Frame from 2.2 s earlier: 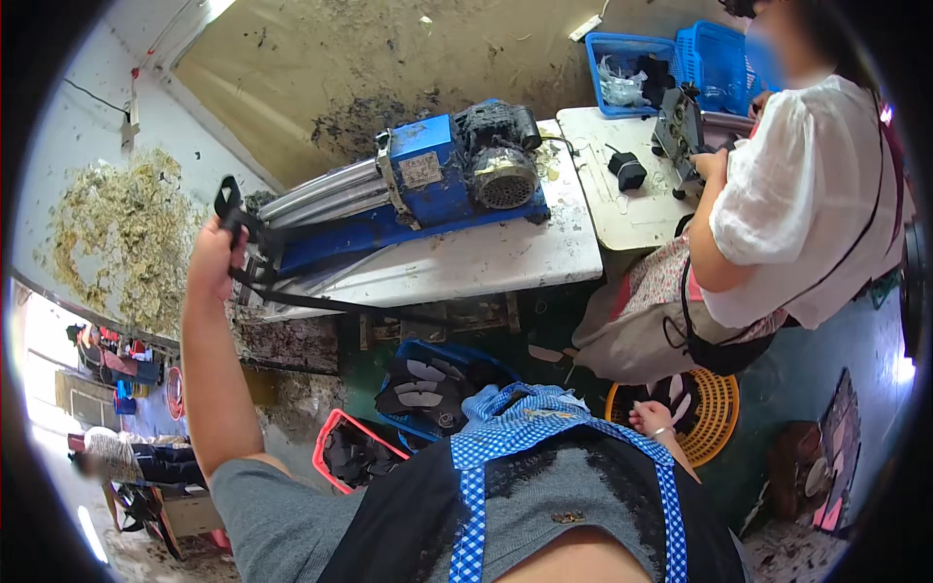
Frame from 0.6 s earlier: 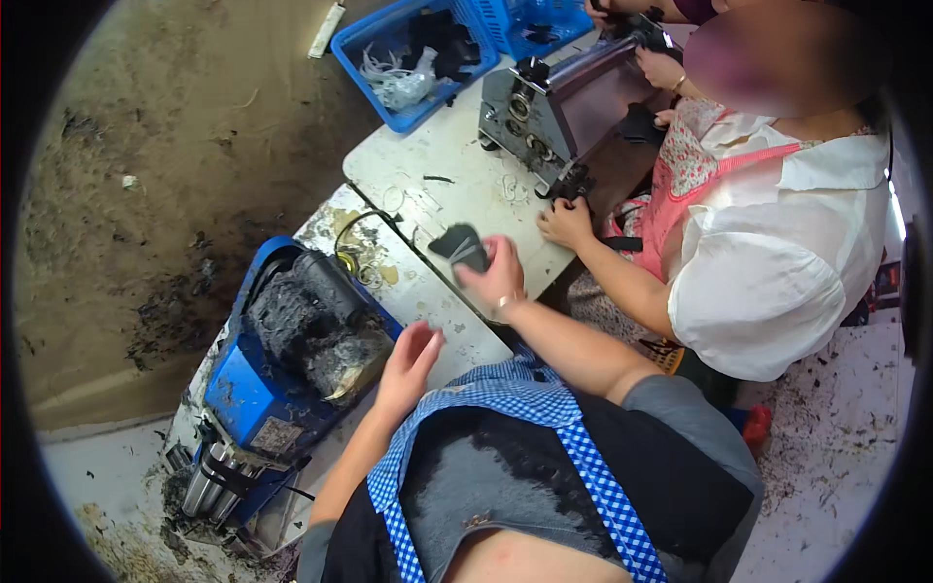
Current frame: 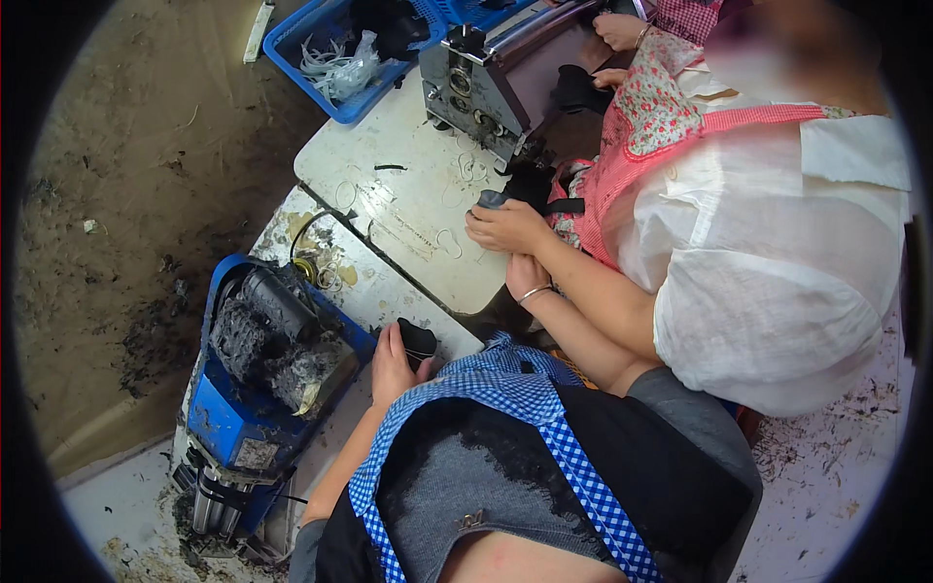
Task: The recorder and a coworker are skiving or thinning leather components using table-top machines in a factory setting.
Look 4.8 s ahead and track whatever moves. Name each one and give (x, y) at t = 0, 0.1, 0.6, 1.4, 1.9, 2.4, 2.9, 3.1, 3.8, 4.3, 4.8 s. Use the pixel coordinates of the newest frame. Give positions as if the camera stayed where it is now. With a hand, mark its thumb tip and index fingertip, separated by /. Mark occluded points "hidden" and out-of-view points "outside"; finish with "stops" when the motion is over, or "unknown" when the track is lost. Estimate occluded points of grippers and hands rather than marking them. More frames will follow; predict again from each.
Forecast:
rubber-banded bundle of black leather: (417, 344) (417, 345) (414, 346) (395, 320) (385, 322) (395, 332) (388, 336) (386, 333) (386, 329) (405, 331) (413, 324)
stack of black leather pieces: (528, 187) (528, 187) (523, 175) (499, 216) stops
loose bunch of black leather pieces: hidden hidden hidden (434, 317) (415, 299) (442, 337) (430, 329) (422, 334) (429, 328) (461, 290) (447, 322)
left hand: (429, 364)/(395, 326) (422, 362)/(392, 329) (411, 368)/(402, 351) (410, 318)/(417, 310) (401, 320)/(406, 309) (414, 329)/(402, 308) (412, 327)/(407, 310) (419, 325)/(409, 306) (416, 321)/(406, 303) (401, 308)/(416, 304) (420, 313)/(430, 309)
right hand: (508, 249)/(519, 236) (513, 233)/(525, 218) (518, 188)/(525, 179) (426, 319)/(432, 296) (429, 285)/(425, 272) (437, 326)/(426, 314) (438, 325)/(448, 314) (431, 329)/(440, 319) (437, 327)/(425, 312) (463, 287)/(452, 278) (448, 321)/(446, 302)

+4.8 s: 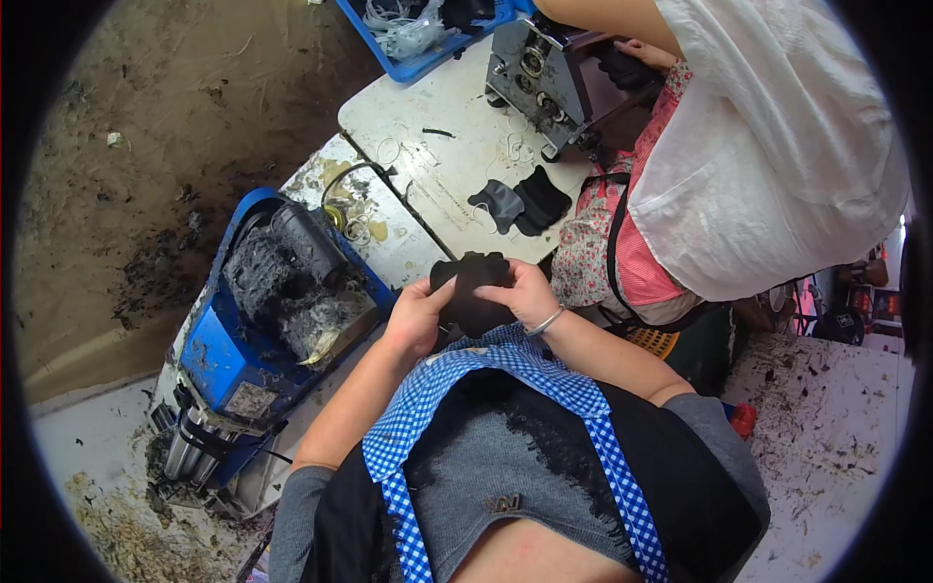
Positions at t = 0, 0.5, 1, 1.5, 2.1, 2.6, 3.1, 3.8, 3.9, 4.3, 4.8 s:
rubber-banded bundle of black leather: (443, 287) (444, 278) (442, 295) (439, 313) (439, 313) hidden hidden hidden hidden hidden hidden
stack of black leather pieces: (541, 200) (541, 200) (541, 200) (541, 200) (541, 200) (541, 200) (510, 233) (459, 287) (469, 291) (462, 287) (458, 291)
loose bunch of black leather pieces: (478, 291) (484, 285) (492, 284) (549, 270) (552, 272) (545, 260) hidden hidden hidden hidden hidden
dark grey leather pieces: (497, 204) (497, 204) (497, 204) (497, 204) (491, 207) (472, 242) hidden hidden hidden hidden hidden
left hand: (454, 277)/(463, 275) (463, 266)/(471, 269) (470, 268)/(473, 270) (450, 215)/(460, 226) (487, 202)/(487, 185) (475, 234)/(478, 231) (520, 187)/(499, 176) (468, 293)/(453, 272) (473, 296)/(457, 270) (448, 288)/(457, 276) (450, 292)/(445, 276)
right hand: (479, 291)/(479, 272) (486, 288)/(478, 263) (493, 287)/(486, 264) (549, 272)/(550, 249) (562, 270)/(558, 255) (546, 262)/(537, 243) (451, 156)/(455, 151) (483, 185)/(481, 177) (507, 266)/(508, 252) (478, 277)/(479, 279) (482, 270)/(478, 272)

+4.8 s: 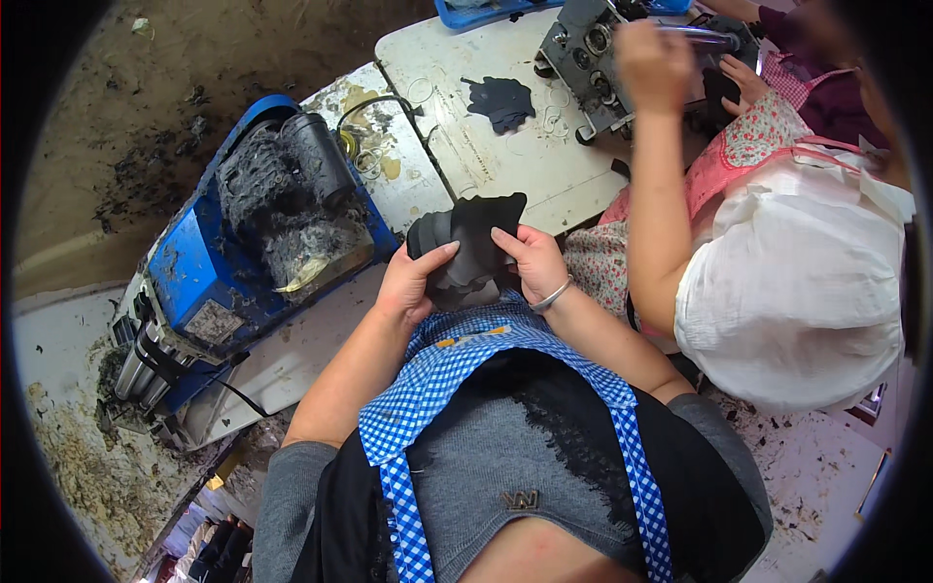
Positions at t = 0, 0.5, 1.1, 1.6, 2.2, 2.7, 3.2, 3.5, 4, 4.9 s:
stack of black leather pieces: (464, 248) (460, 232) (462, 224) (462, 228) (462, 230) (453, 228) (457, 221) (457, 218) stops
left hand: (456, 247)/(453, 230) (467, 227)/(459, 219) (479, 220)/(471, 210) (475, 216)/(469, 208) (473, 216)/(471, 212) (466, 213)/(463, 211) (475, 211)/(473, 207) (470, 216)/(467, 206) (466, 209)/(464, 204) (470, 205)/(471, 204)
right hand: (494, 232)/(488, 234) (505, 214)/(519, 199) (493, 218)/(491, 215) (480, 236)/(488, 207) (492, 222)/(494, 213) (519, 171)/(520, 157) (485, 215)/(487, 208) (509, 196)/(506, 199) (489, 198)/(492, 185) (480, 209)/(483, 209)

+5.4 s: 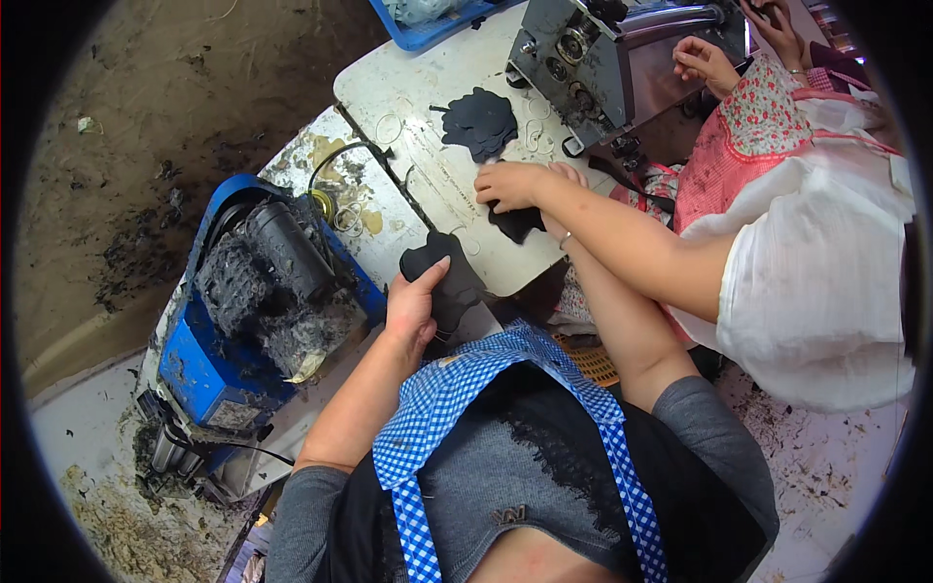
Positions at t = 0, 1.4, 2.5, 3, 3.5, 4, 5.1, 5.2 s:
stack of black leather pieces: (442, 274) (458, 283) (456, 280) (459, 284) (448, 283) (469, 282) (456, 282) (453, 280)
black leather cutout: hidden hidden hidden (499, 262) (507, 227) stops
left hand: (446, 261)/(445, 254) (466, 268)/(463, 263) (467, 267)/(462, 256) (460, 274)/(464, 262) (453, 276)/(458, 264) (474, 270)/(475, 257) (475, 269)/(464, 258) (475, 269)/(465, 258)
right hand: (523, 198)/(524, 198) (472, 276)/(475, 252) (533, 232)/(530, 217) (495, 268)/(485, 257) (527, 242)/(518, 225) (489, 258)/(489, 259) (476, 284)/(483, 270) (478, 282)/(484, 271)

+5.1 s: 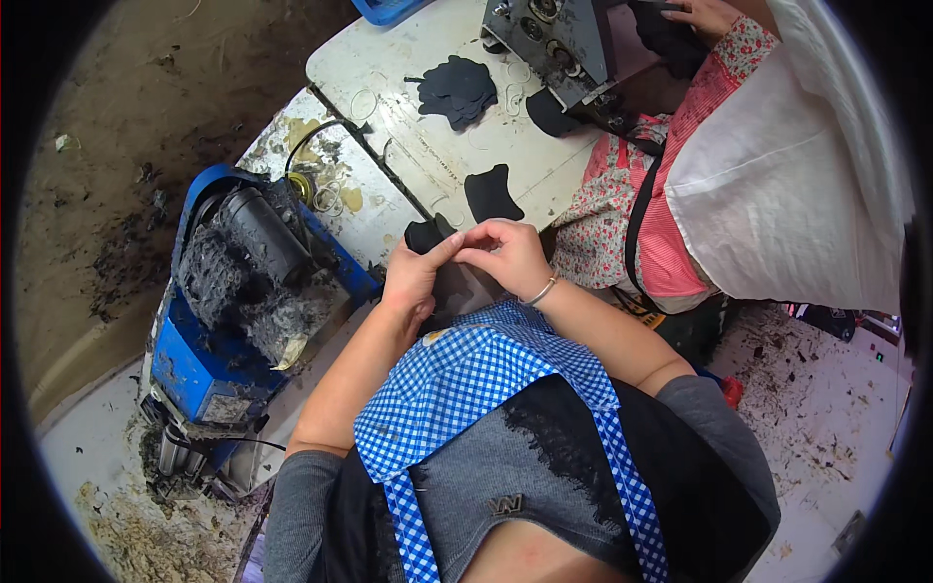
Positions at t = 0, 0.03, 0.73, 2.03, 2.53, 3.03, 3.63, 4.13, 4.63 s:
stack of black leather pieces: (440, 254) (438, 252) (429, 243) (429, 250) (415, 245) (434, 258) (447, 261) (456, 267) (451, 270)
left hand: (459, 239)/(448, 228) (459, 239)/(449, 229) (453, 243)/(433, 233) (458, 253)/(444, 235) (420, 251)/(402, 233) (446, 251)/(436, 228) (442, 266)/(447, 241) (463, 268)/(455, 243) (449, 267)/(445, 249)
right hand: (461, 255)/(468, 240) (463, 252)/(469, 241) (466, 243)/(468, 240) (473, 248)/(474, 242) (539, 181)/(537, 180) (465, 236)/(457, 233) (482, 257)/(472, 243) (467, 270)/(462, 255) (472, 261)/(481, 248)

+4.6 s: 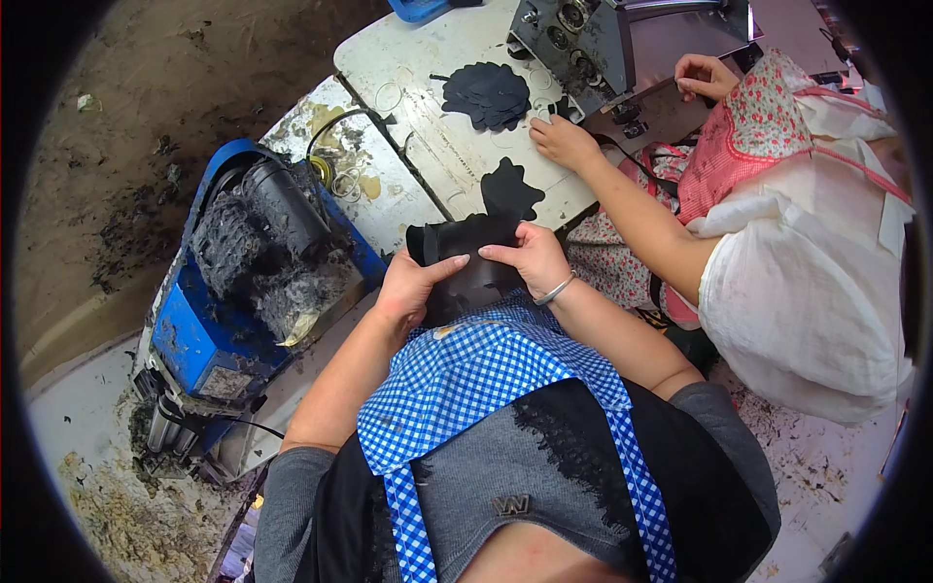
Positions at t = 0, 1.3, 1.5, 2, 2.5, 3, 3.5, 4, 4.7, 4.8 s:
stack of black leather pieces: (464, 262) (465, 259) (434, 257) (456, 257) (474, 254) (473, 246) (475, 253) (468, 249) (460, 244) (477, 249)
left hand: (463, 258)/(460, 241) (463, 258)/(454, 234) (451, 255)/(449, 236) (446, 245)/(450, 235) (456, 249)/(458, 237) (461, 236)/(466, 231) (460, 237)/(472, 231) (455, 243)/(445, 227) (447, 238)/(448, 230) (465, 245)/(470, 238)
right hand: (485, 255)/(494, 244) (479, 260)/(465, 247) (512, 239)/(494, 226) (514, 237)/(505, 222) (503, 250)/(497, 226) (487, 248)/(484, 229) (481, 255)/(475, 236) (494, 236)/(485, 220) (523, 232)/(504, 210) (486, 247)/(476, 224)

